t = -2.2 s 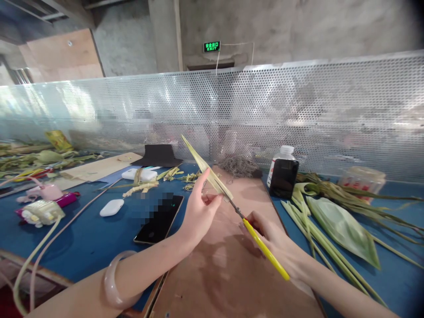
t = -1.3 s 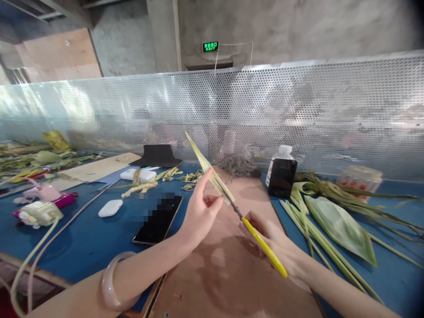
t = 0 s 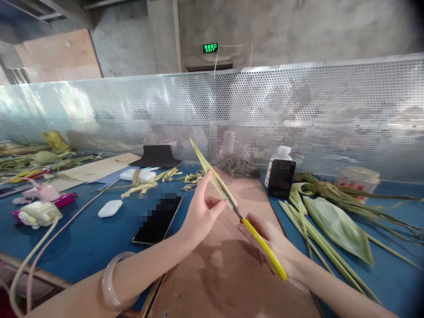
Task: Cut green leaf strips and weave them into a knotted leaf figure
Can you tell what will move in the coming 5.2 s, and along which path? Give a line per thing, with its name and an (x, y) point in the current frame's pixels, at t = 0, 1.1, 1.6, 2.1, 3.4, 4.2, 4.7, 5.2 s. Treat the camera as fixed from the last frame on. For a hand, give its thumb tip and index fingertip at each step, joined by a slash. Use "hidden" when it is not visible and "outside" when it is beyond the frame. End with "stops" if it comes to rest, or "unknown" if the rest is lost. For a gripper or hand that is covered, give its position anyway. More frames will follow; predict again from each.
red and yellow scissors: (244, 222) (243, 219) (242, 218) (251, 213) (268, 213) stops
split green leaf strips: (211, 173) (215, 174) (214, 174) hidden (241, 208) (243, 216) (243, 223) (240, 230)
right hand: (235, 226)/(250, 236) (236, 219)/(246, 232) (234, 219)/(246, 230) (253, 220)/(258, 213) (242, 211)/(247, 224) (245, 214)/(248, 227) (243, 219)/(246, 231) (240, 216)/(243, 233)

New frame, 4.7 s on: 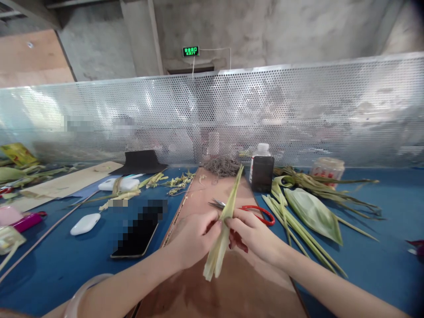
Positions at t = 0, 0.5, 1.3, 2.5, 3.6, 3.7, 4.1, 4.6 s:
split green leaf strips: (225, 223) (222, 231) (220, 241) (219, 244) (214, 249) (215, 250) (218, 251) (214, 256)
left hand: (224, 222)/(227, 234) (221, 215)/(221, 230) (226, 221)/(235, 234) (226, 222)/(236, 230) (225, 228)/(229, 239) (224, 228)/(227, 239) (229, 226)/(232, 240) (228, 228)/(230, 245)
right hand: (224, 219)/(228, 231) (220, 217)/(225, 233) (224, 220)/(230, 233) (225, 223)/(236, 243) (227, 225)/(235, 237) (227, 225)/(235, 236) (226, 235)/(242, 244) (230, 229)/(238, 238)

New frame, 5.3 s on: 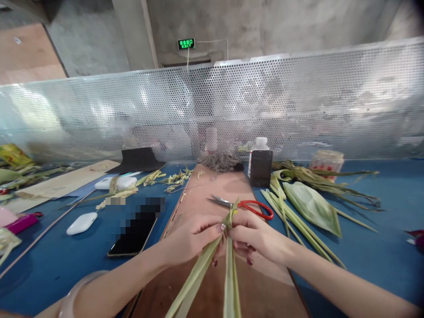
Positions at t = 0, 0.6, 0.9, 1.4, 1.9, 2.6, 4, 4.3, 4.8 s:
split green leaf strips: (216, 250) (216, 257) (218, 243) (216, 258) (204, 241) (211, 244) (205, 207) (200, 206) (201, 213)
left hand: (226, 226)/(229, 246) (222, 224)/(214, 239) (224, 224)/(220, 244) (223, 227)/(217, 242) (217, 225)/(208, 239) (211, 199)/(214, 210) (214, 199)/(217, 199) (209, 199)/(206, 208) (208, 211)/(203, 222)
right hand: (231, 239)/(238, 245) (223, 228)/(228, 238) (230, 237)/(238, 244) (229, 223)/(238, 233) (232, 226)/(239, 233) (242, 202)/(249, 208) (199, 249)/(203, 242) (201, 255)/(204, 257) (199, 267)/(207, 267)

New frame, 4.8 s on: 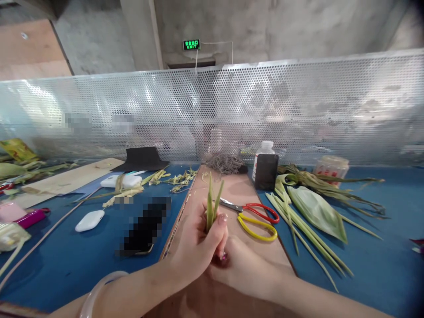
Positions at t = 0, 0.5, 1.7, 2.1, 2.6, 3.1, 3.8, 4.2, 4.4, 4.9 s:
red and yellow scissors: (246, 214) (246, 214) (246, 214) (246, 214) (246, 214) (240, 212) (235, 203) (215, 195) (213, 192) (218, 194)
split green leaf strips: (212, 215) (208, 214) (151, 178) (154, 178) (171, 193) (168, 197) (165, 194) (166, 193) (167, 191) (179, 187)
piece of grey twine: hidden hidden hidden (195, 175) (189, 191) (188, 185) (189, 180) (188, 181) (187, 185) (193, 191)
left hand: (221, 213)/(215, 224) (214, 215)/(213, 238) (162, 161)/(158, 170) (170, 166)/(173, 168) (194, 181)/(194, 184) (190, 192)/(190, 196) (187, 181)/(186, 187) (188, 182)/(189, 188) (190, 184)/(190, 191) (196, 190)/(196, 196)
right hand: (210, 267)/(218, 268) (209, 253)/(209, 246) (184, 188)/(184, 182) (190, 168)/(190, 168) (195, 182)/(196, 189) (243, 217)/(241, 217) (232, 202)/(242, 217) (215, 191)/(221, 208) (213, 186)/(217, 205) (221, 190)/(225, 208)

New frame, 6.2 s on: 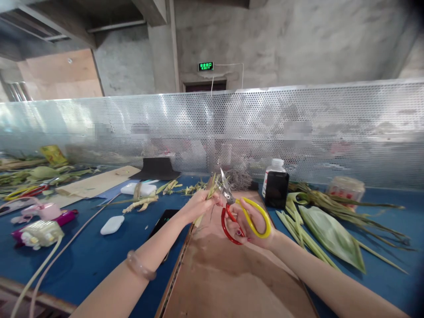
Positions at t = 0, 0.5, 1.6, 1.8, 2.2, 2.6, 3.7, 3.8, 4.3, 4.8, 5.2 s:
red and yellow scissors: (233, 205) (232, 204) (255, 219) stops
split green leaf strips: (207, 199) (208, 199) (204, 206) (219, 224) (226, 217) (228, 220) (228, 218) (227, 219) (230, 230) (236, 236) (231, 226)
piece of grey twine: (214, 207) (213, 207) (219, 204) (231, 231) (250, 206) (256, 220) (241, 224) (238, 222) (249, 229) (251, 233) (240, 239)
left hand: (220, 199)/(220, 206) (220, 198)/(220, 207) (223, 200)/(225, 206) (243, 215)/(241, 230) (238, 205)/(244, 213) (236, 208)/(239, 220) (239, 215)/(241, 215) (237, 214)/(240, 223) (249, 235)/(241, 228) (249, 244)/(242, 233) (235, 231)/(239, 224)
right hand: (238, 198)/(234, 217) (237, 198)/(232, 216) (246, 210)/(241, 207) (239, 211)/(237, 225) (264, 200)/(256, 203) (266, 199)/(257, 202) (244, 201)/(236, 203) (242, 202)/(235, 204) (241, 208)/(240, 218) (244, 216)/(256, 232) (241, 213)/(249, 229)

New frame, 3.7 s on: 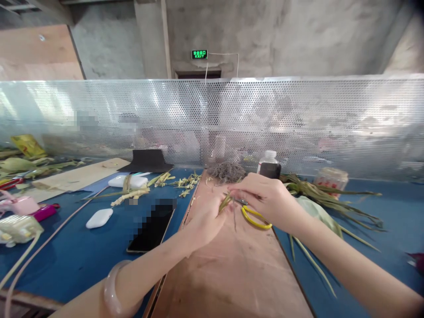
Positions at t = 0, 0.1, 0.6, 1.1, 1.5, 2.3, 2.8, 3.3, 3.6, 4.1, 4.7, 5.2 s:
split green leaf strips: (221, 208) (220, 208) (223, 220) (228, 225) (224, 215) (215, 207) (216, 199) (216, 223) (218, 226) (226, 214) (231, 204) (229, 201)
piece of grey twine: (234, 212) (231, 211) (242, 217) (244, 221) (233, 227) (225, 206) (226, 205) (234, 225) (238, 228) (243, 218) (240, 217) (238, 208)
left hand: (232, 204)/(234, 204) (230, 203)/(233, 212) (242, 223)/(233, 218) (242, 232)/(234, 222) (228, 220)/(232, 212) (222, 193)/(226, 190) (225, 197)/(227, 194) (232, 221)/(236, 219) (234, 228)/(242, 228) (236, 217)/(242, 220) (235, 209)/(240, 204) (231, 206)/(233, 208)
right hand: (238, 189)/(229, 191) (235, 190)/(228, 193) (234, 197)/(233, 207) (237, 204)/(249, 220) (234, 201)/(242, 216) (235, 212)/(238, 222) (240, 213)/(237, 216) (243, 210)/(240, 218) (241, 211)/(245, 222) (243, 206)/(245, 219) (240, 210)/(242, 223) (244, 210)/(241, 203)

